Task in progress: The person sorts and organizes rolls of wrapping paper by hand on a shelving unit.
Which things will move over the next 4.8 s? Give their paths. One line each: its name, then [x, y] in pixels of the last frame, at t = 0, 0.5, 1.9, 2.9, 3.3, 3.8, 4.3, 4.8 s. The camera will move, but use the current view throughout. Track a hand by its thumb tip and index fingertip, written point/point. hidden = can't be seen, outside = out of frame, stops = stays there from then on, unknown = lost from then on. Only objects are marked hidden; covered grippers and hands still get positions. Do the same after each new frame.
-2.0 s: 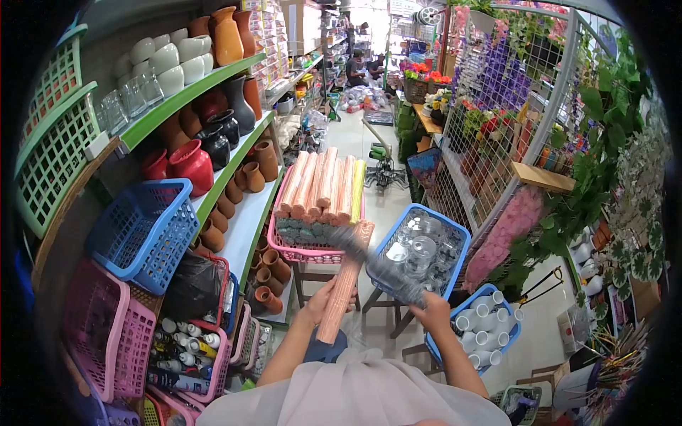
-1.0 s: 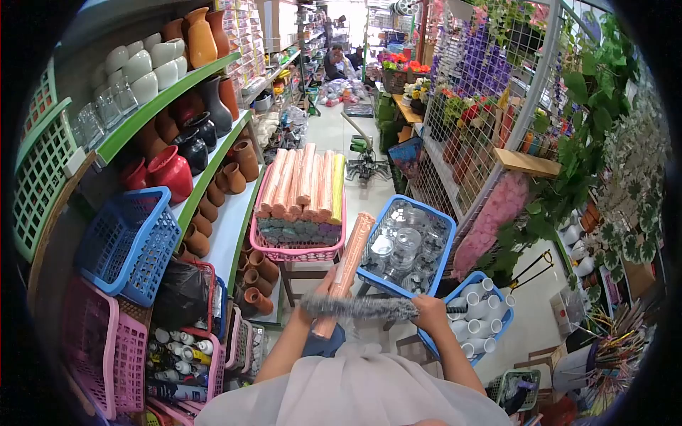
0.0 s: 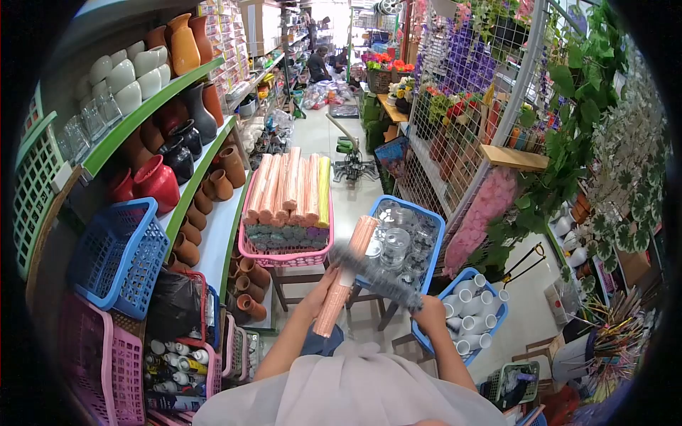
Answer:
gray fluffy duster: [379, 279] [362, 299] [380, 257] stops
peach wrapping paper roll: [345, 276] [339, 274] [261, 276] [150, 351] [117, 391] hidden hidden hidden
left hand: [335, 269]/[345, 264] [326, 269]/[337, 266] [257, 285]/[257, 274] outside unknown
right hand: [408, 307]/[414, 302] [399, 314]/[401, 306] [292, 322]/[283, 313] [202, 404]/[194, 384] outside/[156, 421] unknown

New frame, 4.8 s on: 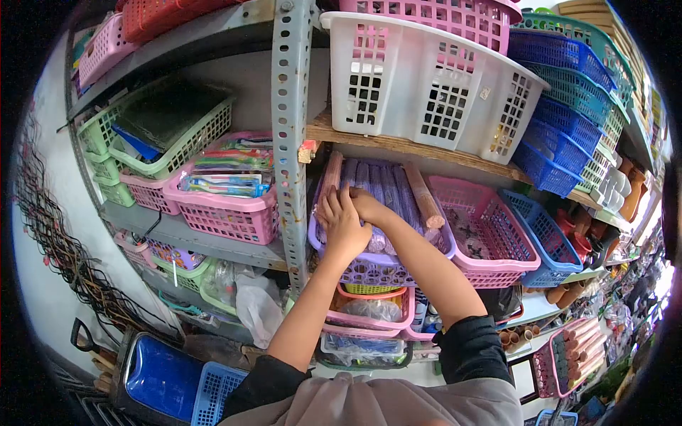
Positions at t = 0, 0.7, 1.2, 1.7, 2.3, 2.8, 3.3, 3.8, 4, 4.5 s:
peach wrapping paper roll: [592, 347] [592, 347] [592, 347] [592, 347] [592, 347] [592, 347] [592, 347] [602, 346] [597, 348] [590, 378]
left hand: [363, 222]/[344, 185] [366, 226]/[358, 184] [423, 243]/[432, 224] [544, 334]/[555, 327] [568, 376]/[573, 372] [578, 351]/[584, 346] [583, 340]/[585, 340] [600, 342]/[598, 345] [603, 353]/[602, 354] [585, 390]/[584, 387]
right hand: [335, 202]/[336, 196] [342, 196]/[346, 189] [432, 242]/[440, 230] [547, 336]/[551, 332] [572, 383]/[572, 383] [587, 360]/[589, 361] [581, 351]/[590, 345] [598, 355]/[604, 354] [591, 363]/[600, 362] outside

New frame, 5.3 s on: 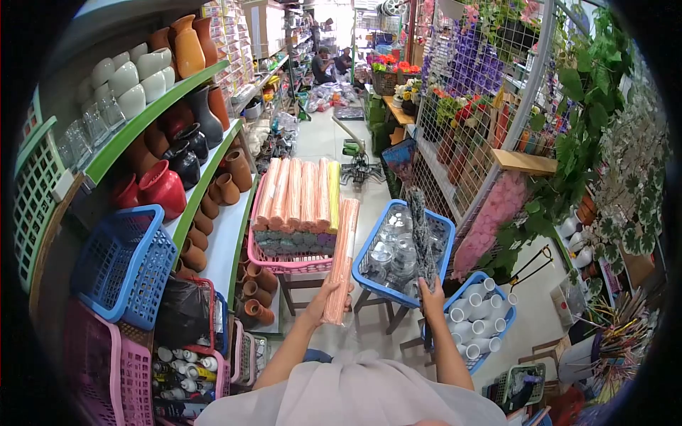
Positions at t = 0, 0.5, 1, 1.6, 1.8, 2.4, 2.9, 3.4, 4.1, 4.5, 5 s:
gray fluffy duster: [422, 243] [384, 261] [373, 277] [376, 274] [372, 275] [385, 269] [356, 316] [366, 301] [359, 326] [375, 292] [359, 275]
peach wrapping paper roll: [342, 261] [344, 274] [350, 272] [337, 272] [334, 271] [337, 272] [335, 272] [343, 277] [348, 266] [349, 275] [342, 261]
left hand: [335, 281]/[345, 274] [329, 285]/[349, 295] [334, 288]/[352, 296] [323, 290]/[343, 301] [320, 290]/[338, 295] [320, 287]/[343, 296] [318, 290]/[337, 306] [325, 293]/[339, 295] [326, 285]/[346, 291] [326, 287]/[335, 278] [324, 271]/[330, 265]
right hand: [421, 283]/[428, 278] [412, 304]/[417, 286] [410, 318]/[415, 297] [413, 310]/[416, 300] [410, 305]/[413, 301] [404, 313]/[409, 306] [400, 321]/[406, 311] [404, 319]/[407, 313] [402, 324]/[407, 316] [407, 314]/[412, 309] [393, 299]/[397, 295]

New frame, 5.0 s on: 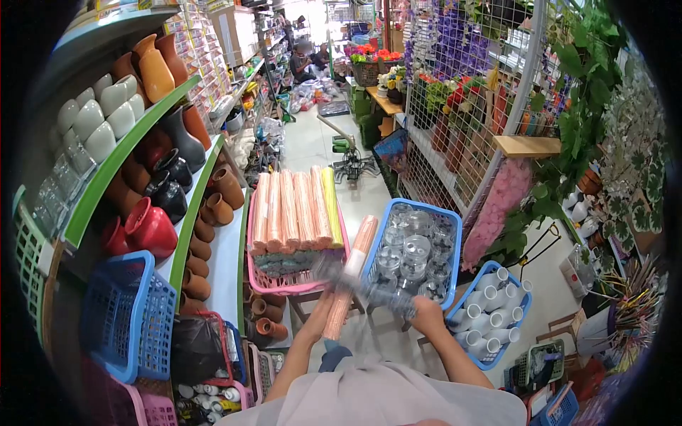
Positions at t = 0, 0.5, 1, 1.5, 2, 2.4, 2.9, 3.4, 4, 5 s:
gray fluffy duster: [370, 290] [386, 245] [393, 258] [395, 266] stops
peach wrapping paper roll: [351, 277] [355, 239] [336, 228] [293, 284] [209, 414] hidden hidden hidden hidden hidden
left hand: [334, 295]/[338, 285] [333, 252]/[339, 240] [314, 238]/[322, 229] [296, 316]/[281, 294] outside unknown
right hand: [410, 311]/[412, 306] [407, 278]/[412, 268] [405, 284]/[411, 268] [366, 285]/[367, 273] outside unknown

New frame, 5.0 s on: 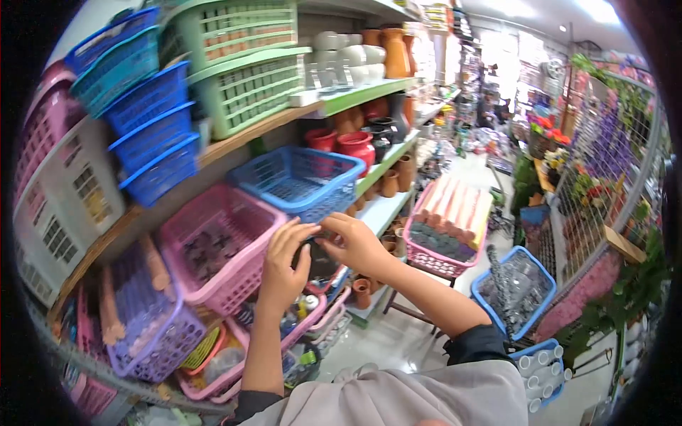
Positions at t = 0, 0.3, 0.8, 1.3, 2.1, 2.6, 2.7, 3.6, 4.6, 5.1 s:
gray fluffy duster: [502, 292] [502, 292] [502, 292] [502, 292] [502, 292] [499, 286] [499, 285] [455, 296] [473, 303] [506, 289]
peach wrapping paper roll: [478, 215] [478, 215] [478, 215] [476, 214] [497, 218] [486, 233] [479, 239] [447, 268] [468, 275] [467, 276]
left hand: [305, 249]/[314, 230] [416, 254]/[422, 245] [433, 232]/[436, 227] [462, 206]/[465, 202] [498, 216]/[500, 219] [489, 235]/[489, 239] [478, 233]/[484, 247] [442, 265]/[449, 279] [461, 271]/[470, 287] [461, 271]/[469, 289]
right hand: [325, 242]/[323, 230] [431, 251]/[432, 247] [474, 245]/[473, 246] [467, 224]/[481, 226] [482, 236]/[492, 230] [499, 312]/[512, 310] [498, 313]/[511, 310] [477, 321]/[486, 309] [493, 331]/[504, 322] [502, 328]/[504, 327]

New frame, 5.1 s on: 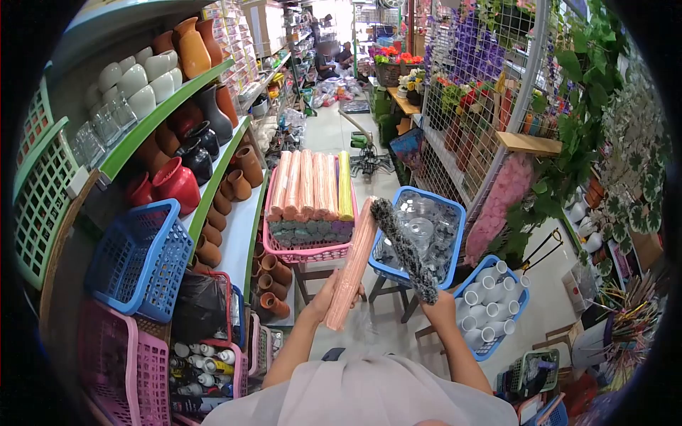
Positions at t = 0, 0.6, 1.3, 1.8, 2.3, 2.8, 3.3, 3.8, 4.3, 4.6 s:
gray fluffy duster: [406, 253] [401, 257] [400, 259] [419, 228] [399, 239] [403, 251] [403, 251] [403, 251] hidden hidden
peach wrapping paper roll: [353, 263] [351, 263] [356, 267] [345, 268] [319, 269] [285, 276] [169, 367] hidden hidden hidden
left hand: [338, 270]/[360, 283] [335, 274]/[344, 263] [339, 272]/[348, 264] [330, 274]/[336, 265] [306, 279]/[310, 269] [285, 307]/[270, 289] [200, 405]/[172, 388] unknown
right hand: [424, 298]/[426, 295] [417, 303]/[422, 300] [423, 299]/[427, 296] [424, 262]/[436, 249] [402, 259]/[408, 249] [289, 270]/[293, 259] [185, 390]/[177, 371] unknown

